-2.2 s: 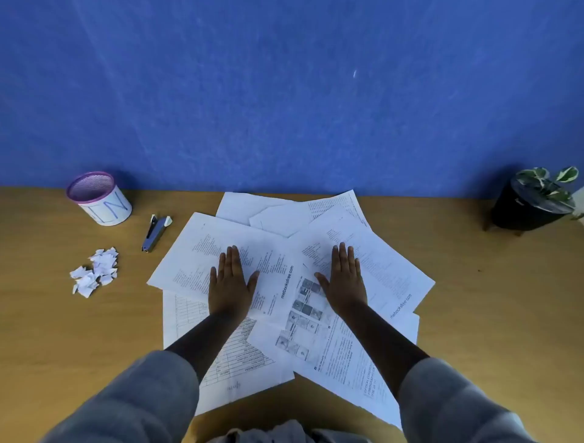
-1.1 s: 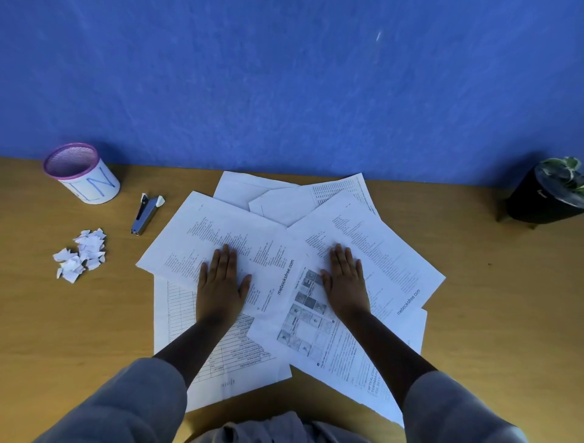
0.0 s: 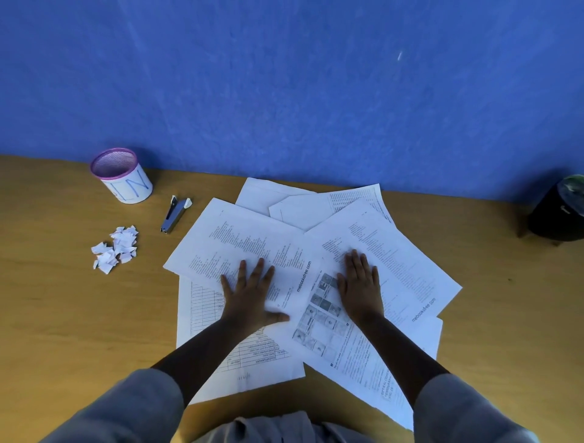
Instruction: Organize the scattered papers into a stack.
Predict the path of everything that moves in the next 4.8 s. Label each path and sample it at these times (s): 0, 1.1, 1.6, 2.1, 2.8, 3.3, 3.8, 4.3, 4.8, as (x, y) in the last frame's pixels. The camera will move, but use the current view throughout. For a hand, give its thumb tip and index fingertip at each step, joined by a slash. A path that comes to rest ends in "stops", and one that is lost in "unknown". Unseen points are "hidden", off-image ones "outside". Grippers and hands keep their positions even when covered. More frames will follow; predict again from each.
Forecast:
two-column index sheet: (241, 256) (237, 239) (229, 264) (251, 251) (277, 265) (256, 222) (278, 151) (290, 211) hidden
two-column index sheet: (385, 263) (385, 263) (385, 263) (382, 266) (370, 265) (308, 267) (311, 227) (322, 218) (278, 212)
left hand: (292, 315)/(272, 265) (225, 272)/(202, 262) (220, 249)/(217, 247) (231, 261)/(226, 251) (256, 269)/(257, 260) (271, 260)/(267, 258) (268, 207)/(263, 191) (276, 233)/(269, 214) (252, 231)/(244, 222)
right hand: (341, 274)/(349, 253) (292, 274)/(300, 270) (277, 297)/(276, 296) (328, 286)/(336, 269) (347, 281)/(362, 256) (295, 280)/(298, 252) (343, 216)/(345, 206) (324, 235)/(346, 219) (325, 251)/(328, 238)

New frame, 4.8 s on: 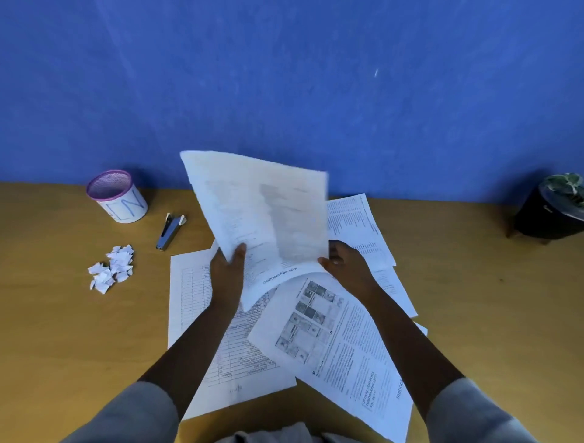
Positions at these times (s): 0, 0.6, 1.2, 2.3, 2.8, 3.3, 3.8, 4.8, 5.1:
two-column index sheet: (266, 224) (237, 269) (245, 271) (252, 274) (247, 301) stops
text sheet with diagrams: (338, 349) (340, 349) (339, 270) (329, 271) (360, 198) (340, 223) (325, 208) (290, 222) (257, 265)
sheet with printed lists and a folded corner: (354, 233) (354, 233) (354, 233) (335, 192) (305, 151) (261, 269) (250, 202) hidden hidden
left hand: (245, 244)/(237, 235) (218, 283)/(216, 280) (222, 286)/(214, 282) (227, 291)/(221, 287) (234, 269)/(189, 252) (264, 211)/(276, 213) (267, 225)/(273, 212) (257, 240)/(251, 225) (240, 263)/(234, 259)
right hand: (317, 260)/(320, 247) (330, 304)/(350, 286) (366, 261)/(378, 264) (365, 255)/(377, 245) (414, 172)/(412, 162) (400, 167)/(414, 150) (377, 183)/(387, 175) (335, 221)/(341, 212) (306, 237)/(311, 222)

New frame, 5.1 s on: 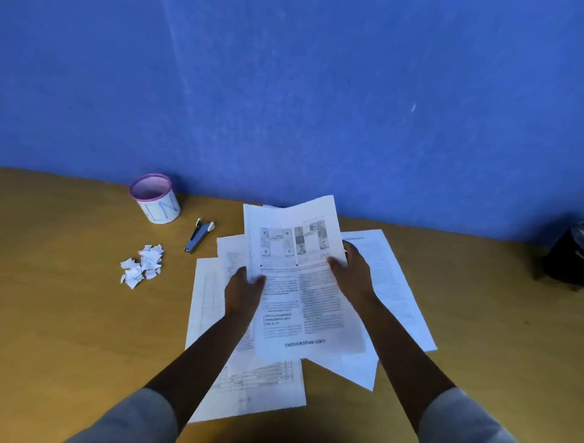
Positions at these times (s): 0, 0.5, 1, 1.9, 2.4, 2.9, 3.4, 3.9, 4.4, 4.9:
text sheet with diagrams: (297, 279) (256, 294) (264, 291) (298, 234) (301, 239) (275, 232) (285, 238) (346, 277) (371, 305) (346, 295)
sheet with a long printed table: (246, 375) (246, 375) (246, 375) (246, 375) (246, 375) (246, 375) (246, 375) (246, 375) (243, 329) (247, 330)
left hand: (263, 274)/(257, 269) (238, 295)/(212, 300) (243, 294)/(240, 292) (258, 246)/(245, 225) (258, 242)/(254, 230) (238, 237)/(235, 229) (248, 241)/(243, 230) (272, 295)/(261, 285) (241, 324)/(216, 295) (242, 323)/(218, 292)
right hand: (329, 255)/(335, 241) (292, 284)/(313, 263) (290, 293)/(312, 268) (330, 240)/(333, 230) (334, 251)/(343, 235) (331, 267)/(346, 263) (339, 269)/(345, 268) (380, 289)/(382, 288) (402, 317)/(413, 321) (303, 325)/(322, 316)

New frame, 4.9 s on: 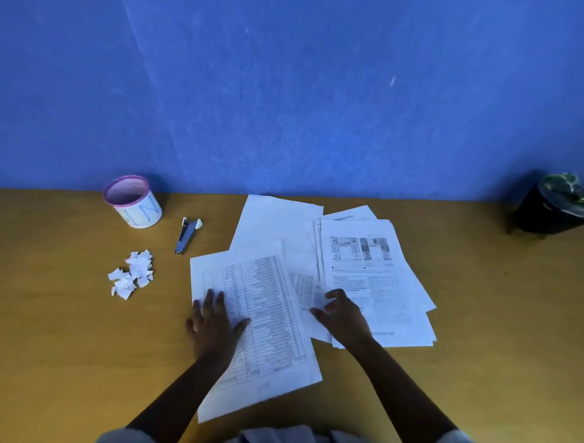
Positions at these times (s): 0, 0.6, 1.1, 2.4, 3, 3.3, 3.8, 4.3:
sheet with a long printed table: (254, 322) (237, 326) (241, 316) (232, 301) (258, 284) (305, 287) (300, 294) (340, 267)
sheet with a table, handwriting and a blank back: (278, 230) (278, 230) (278, 230) (278, 230) (278, 230) (278, 230) (259, 233) (257, 221)
left hand: (248, 316)/(218, 290) (248, 316)/(218, 290) (248, 323)/(220, 298) (245, 304)/(224, 304) (246, 319)/(218, 291) (242, 287)/(208, 268) (246, 282)/(231, 283) (234, 217)/(236, 194)
right hand: (310, 309)/(325, 297) (283, 302)/(300, 284) (274, 290)/(291, 276) (269, 262)/(288, 241) (307, 240)/(312, 242) (362, 258)/(372, 251) (346, 270)/(353, 271) (381, 251)/(379, 255)

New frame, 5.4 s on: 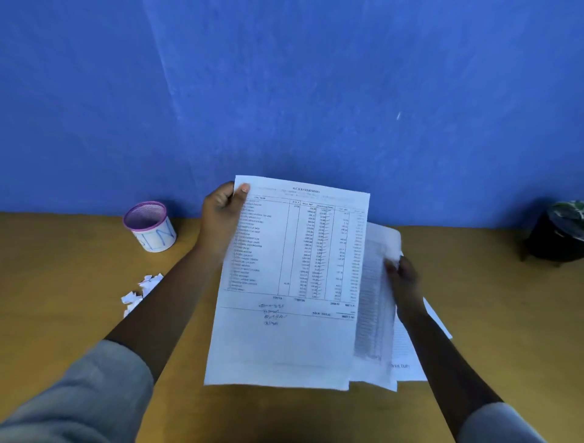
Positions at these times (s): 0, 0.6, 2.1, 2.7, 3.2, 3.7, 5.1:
sheet with a long printed table: (376, 306) (280, 239) hidden hidden hidden hidden hidden
sheet with a table, handwriting and a blank back: (290, 281) (283, 331) (372, 307) (376, 307) (396, 309) (384, 297) (267, 314)
left hand: (248, 183)/(256, 195) (235, 254)/(231, 257) (338, 326)/(336, 322) (347, 320)/(346, 320) (372, 324)/(372, 302) (349, 313)/(353, 300) (236, 316)/(233, 314)
right hand: (384, 259)/(385, 270) (318, 280)/(312, 285) (397, 318)/(411, 312) (393, 319)/(428, 311) (394, 318)/(427, 308) (397, 308)/(428, 298) (332, 316)/(335, 302)

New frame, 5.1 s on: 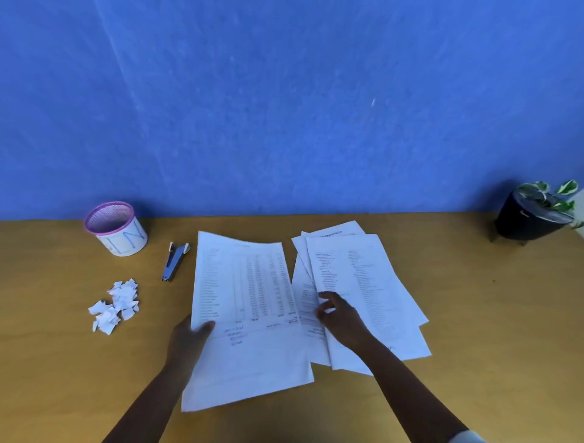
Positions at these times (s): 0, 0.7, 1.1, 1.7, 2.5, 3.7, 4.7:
two-column index sheet: (360, 292) (358, 296) (360, 295) (361, 257) (267, 327) (256, 320) (253, 253)
sheet with a table, handwriting and a blank back: (246, 315) (251, 321) (253, 321) (253, 322) (208, 393) (208, 388) hidden
text sheet with a bold heading: (307, 297) (307, 297) (307, 297) (324, 203) (195, 286) (185, 283) (173, 224)
left hand: (216, 317)/(213, 315) (217, 324)/(206, 318) (218, 325)/(208, 319) (218, 326)/(206, 320) (215, 324)/(218, 327) (217, 314)/(218, 324) (208, 274)/(210, 257)
right hand: (315, 308)/(317, 294) (387, 303)/(422, 305) (388, 304)/(417, 305) (405, 271)/(401, 277) (312, 316)/(323, 316) (313, 319)/(312, 310) (304, 266)/(306, 251)

